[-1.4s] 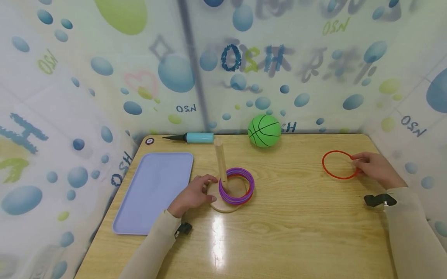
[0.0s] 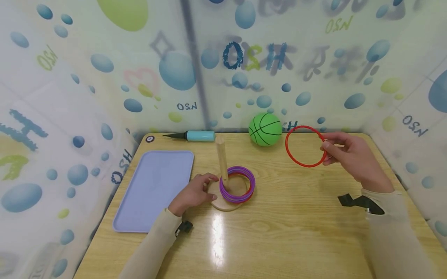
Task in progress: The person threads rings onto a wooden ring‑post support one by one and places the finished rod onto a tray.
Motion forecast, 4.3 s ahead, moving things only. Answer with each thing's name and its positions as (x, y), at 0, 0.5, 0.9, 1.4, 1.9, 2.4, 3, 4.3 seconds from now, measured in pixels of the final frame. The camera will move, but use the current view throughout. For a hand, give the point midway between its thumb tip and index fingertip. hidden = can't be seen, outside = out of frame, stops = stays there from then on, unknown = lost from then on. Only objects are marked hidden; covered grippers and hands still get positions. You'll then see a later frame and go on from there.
red plastic ring: (307, 146) (278, 141) (250, 144) (237, 150) (227, 153) (231, 170) (237, 181) (236, 182)
left hand: (214, 189) (214, 189) (214, 189) (214, 189) (214, 189) (214, 188) (214, 188) (189, 179)
right hand: (317, 142) (292, 137) (264, 138) (248, 144) (239, 147) (240, 163) (246, 173) (237, 167)

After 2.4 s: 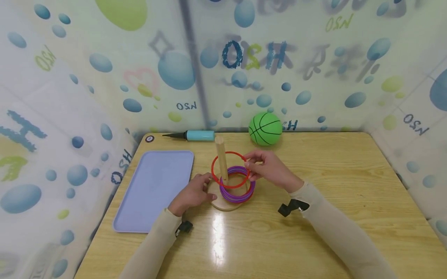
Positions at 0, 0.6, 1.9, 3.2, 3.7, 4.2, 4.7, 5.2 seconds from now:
red plastic ring: (230, 170) (237, 181) (236, 182) (236, 182) (236, 182) (236, 182) (233, 179) (224, 173)
wooden ring post with stacked rings: (226, 184) (226, 184) (226, 184) (226, 184) (226, 184) (226, 184) (223, 180) (213, 173)
lavender plastic tray: (156, 190) (156, 190) (156, 190) (156, 190) (156, 191) (158, 191) (171, 192) (181, 191)
left hand: (214, 188) (214, 188) (189, 179) (131, 180) (128, 181) (130, 183) (139, 186) (151, 185)
right hand: (240, 163) (246, 172) (237, 167) (219, 171) (219, 171) (217, 170) (214, 165) (205, 158)

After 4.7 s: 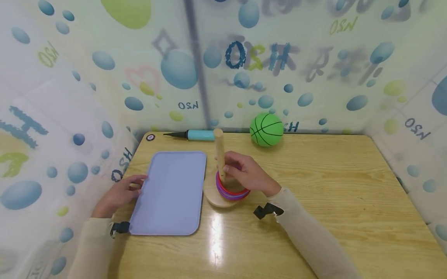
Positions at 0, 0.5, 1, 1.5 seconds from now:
red plastic ring: (234, 180) (225, 173) (213, 166) (210, 166)
wooden ring post with stacked rings: (223, 181) (214, 173) (203, 168) (200, 168)
lavender plastic tray: (171, 191) (181, 190) (190, 191) (196, 192)
left hand: (140, 185) (152, 184) (161, 182) (166, 183)
right hand: (216, 165) (206, 158) (194, 150) (191, 150)

